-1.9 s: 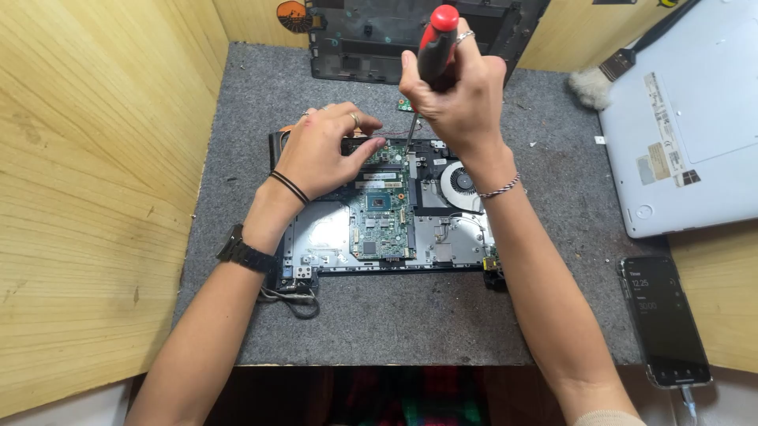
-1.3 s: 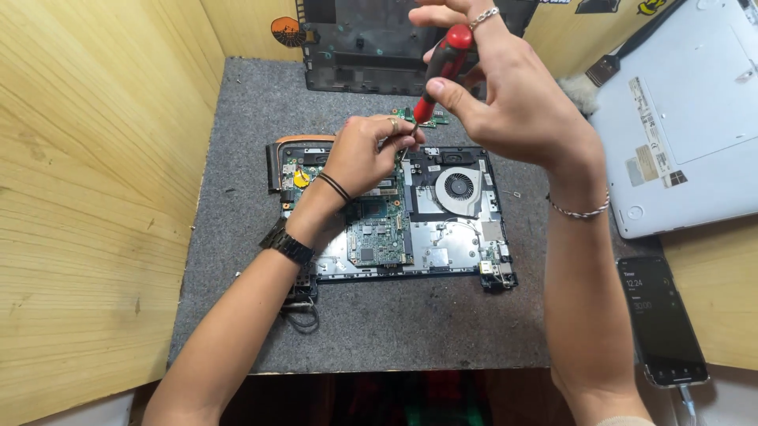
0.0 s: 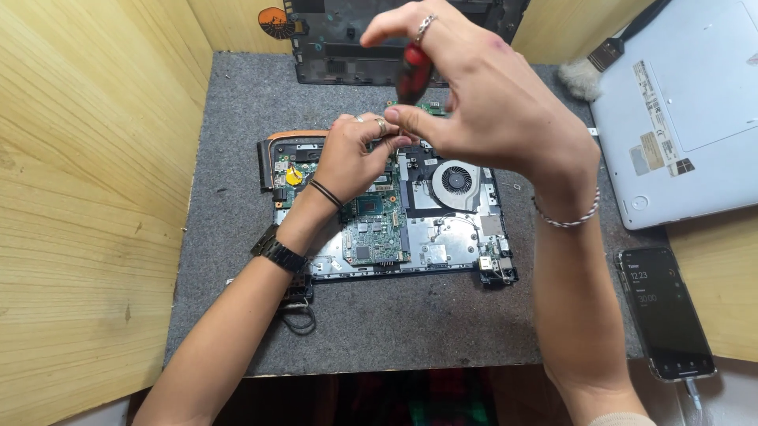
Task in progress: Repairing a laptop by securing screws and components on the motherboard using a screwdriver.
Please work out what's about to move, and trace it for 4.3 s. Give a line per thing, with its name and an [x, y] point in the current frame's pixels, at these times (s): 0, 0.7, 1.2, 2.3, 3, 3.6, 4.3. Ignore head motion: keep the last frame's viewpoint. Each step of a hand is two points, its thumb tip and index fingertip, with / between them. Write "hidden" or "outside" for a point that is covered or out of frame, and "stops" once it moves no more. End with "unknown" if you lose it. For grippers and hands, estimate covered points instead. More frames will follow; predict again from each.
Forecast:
red and black screwdriver: [410, 90] [429, 92] [413, 107] [413, 100] [491, 97] [494, 121] [495, 120]
left hand: [407, 140]/[410, 139] [408, 138]/[419, 136] [409, 137]/[415, 147] [407, 136]/[415, 143] [385, 119]/[399, 108] [391, 128]/[406, 127] [395, 122]/[392, 128]
right hand: [393, 117]/[369, 47] [414, 117]/[403, 62] [429, 109]/[400, 80] [422, 106]/[415, 61] [503, 81]/[540, 56] [519, 111]/[553, 99] [522, 110]/[560, 102]

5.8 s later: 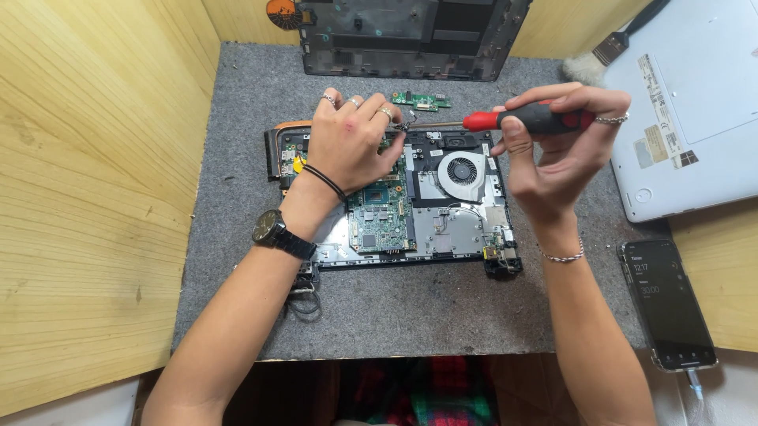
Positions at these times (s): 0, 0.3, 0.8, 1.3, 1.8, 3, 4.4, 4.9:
red and black screwdriver: [488, 121] [469, 87] [411, 63] [405, 71] [402, 76] [399, 80] [406, 59] [404, 84]
left hand: [404, 129]/[391, 123] [391, 112]/[399, 104] [392, 107]/[394, 112] [394, 110]/[394, 116] [393, 113]/[393, 117] [393, 116]/[399, 120] [405, 119]/[403, 118] [409, 121]/[398, 112]
right hand: [513, 112]/[561, 112] [487, 67]/[536, 44] [409, 31]/[422, 9] [402, 46]/[412, 54] [401, 50]/[421, 56] [388, 59]/[412, 70] [368, 71]/[414, 41] [373, 60]/[414, 47]

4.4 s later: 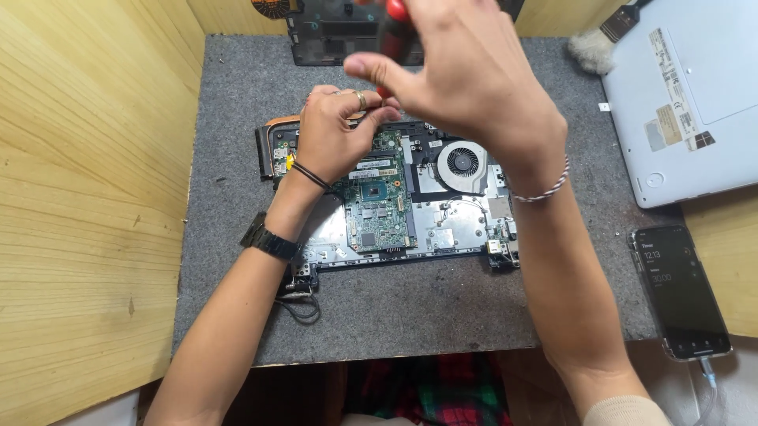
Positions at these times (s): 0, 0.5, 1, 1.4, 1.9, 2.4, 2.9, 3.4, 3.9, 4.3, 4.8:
red and black screwdriver: [393, 50] [392, 77] [384, 73] [384, 77] [386, 38] [377, 75] [387, 71] [436, 36] [433, 33] [444, 31] [432, 38]
left hand: [398, 112]/[396, 111] [402, 114]/[390, 105] [387, 109]/[383, 105] [390, 111]/[394, 121] [391, 109]/[403, 117] [379, 107]/[365, 124] [391, 109]/[399, 113] [393, 109]/[394, 103] [383, 99]/[386, 98] [376, 95]/[379, 97] [388, 103]/[388, 104]
right hand: [352, 65]/[401, 29] [358, 52]/[401, 35] [394, 68]/[344, 17] [399, 79]/[366, 37] [363, 46]/[389, 9] [395, 71]/[392, 44] [403, 58]/[409, 41] [449, 16]/[445, 29] [447, 15]/[447, 26] [462, 13]/[444, 43] [440, 22]/[432, 49]

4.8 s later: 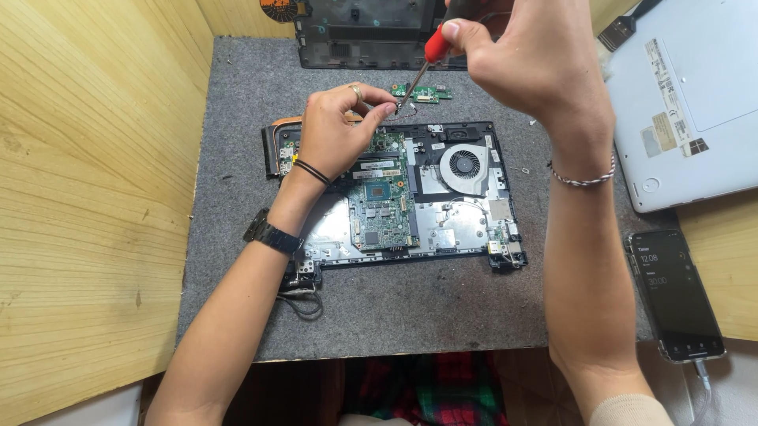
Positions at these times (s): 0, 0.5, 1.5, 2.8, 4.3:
red and black screwdriver: [438, 44] [462, 19] [399, 68] [428, 44] [421, 54]
small black screw: [396, 111] [405, 85] [382, 114] [384, 101] [382, 111]
left hand: [393, 106]/[393, 107] [388, 105]/[387, 104] [387, 118]/[379, 117] [388, 103]/[382, 106] [387, 112]/[382, 109]
right hand: [447, 29]/[439, 53] outside/[462, 30] [411, 61]/[398, 14] [441, 27]/[441, 38] [434, 37]/[426, 60]

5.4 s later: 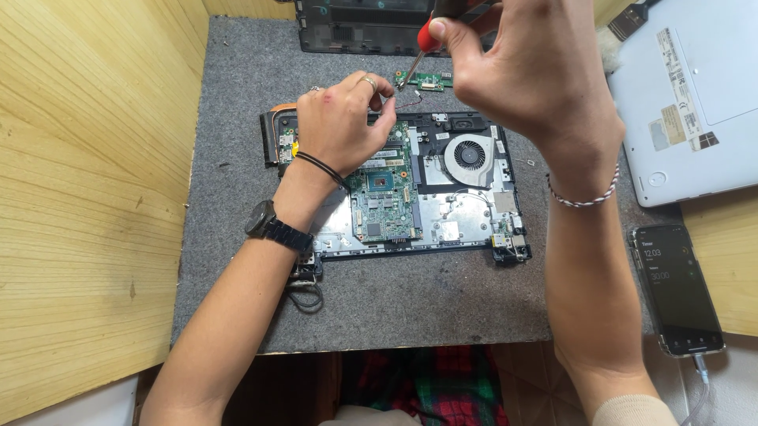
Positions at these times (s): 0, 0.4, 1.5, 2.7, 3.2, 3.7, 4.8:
red and black screwdriver: [429, 37] [425, 40] [380, 54] [369, 61] [368, 62] [367, 63] [345, 59]
small black screw: [385, 99] [389, 94] [357, 109] [346, 124] [345, 124] [345, 124] hidden
left hand: [390, 98]/[386, 99] [391, 100]/[383, 99] [350, 114]/[350, 114] [319, 126]/[337, 124] [316, 124]/[338, 123] [317, 125]/[341, 124] [360, 91]/[356, 96]
right hand: [438, 24]/[440, 39] [435, 25]/[433, 45] [385, 36]/[390, 48] [374, 46]/[381, 56] [370, 45]/[378, 66] [371, 48]/[381, 54] [312, 22]/[357, 24]

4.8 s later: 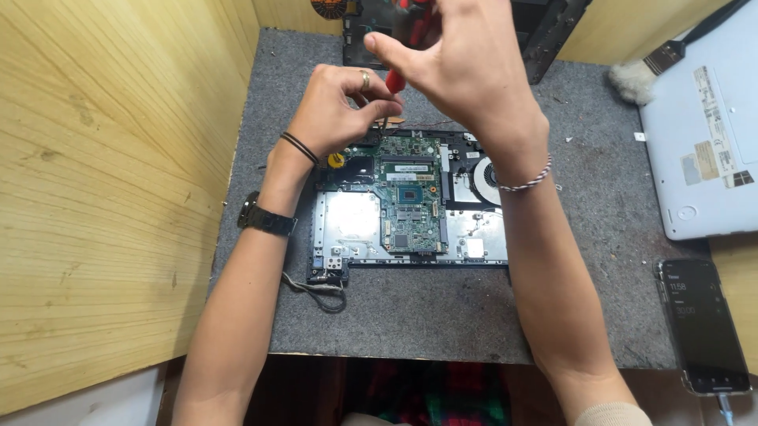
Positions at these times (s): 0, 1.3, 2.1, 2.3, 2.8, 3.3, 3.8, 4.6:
red and black screwdriver: [397, 76] [406, 81] [404, 83] [406, 77] [395, 74] [402, 74] [398, 40] [395, 49]
left hand: [403, 106]/[398, 110] [408, 108]/[404, 109] [407, 116]/[407, 117] [416, 117]/[410, 118] [405, 110]/[367, 125] [409, 107]/[404, 124] [382, 100]/[355, 114] [384, 102]/[370, 119]
right hand: [370, 40]/[412, 45] [378, 42]/[414, 16] [367, 59]/[421, 35] [410, 55]/[409, 37] [404, 73]/[385, 27] [410, 83]/[389, 19] [386, 55]/[405, 30] [376, 54]/[400, 1]

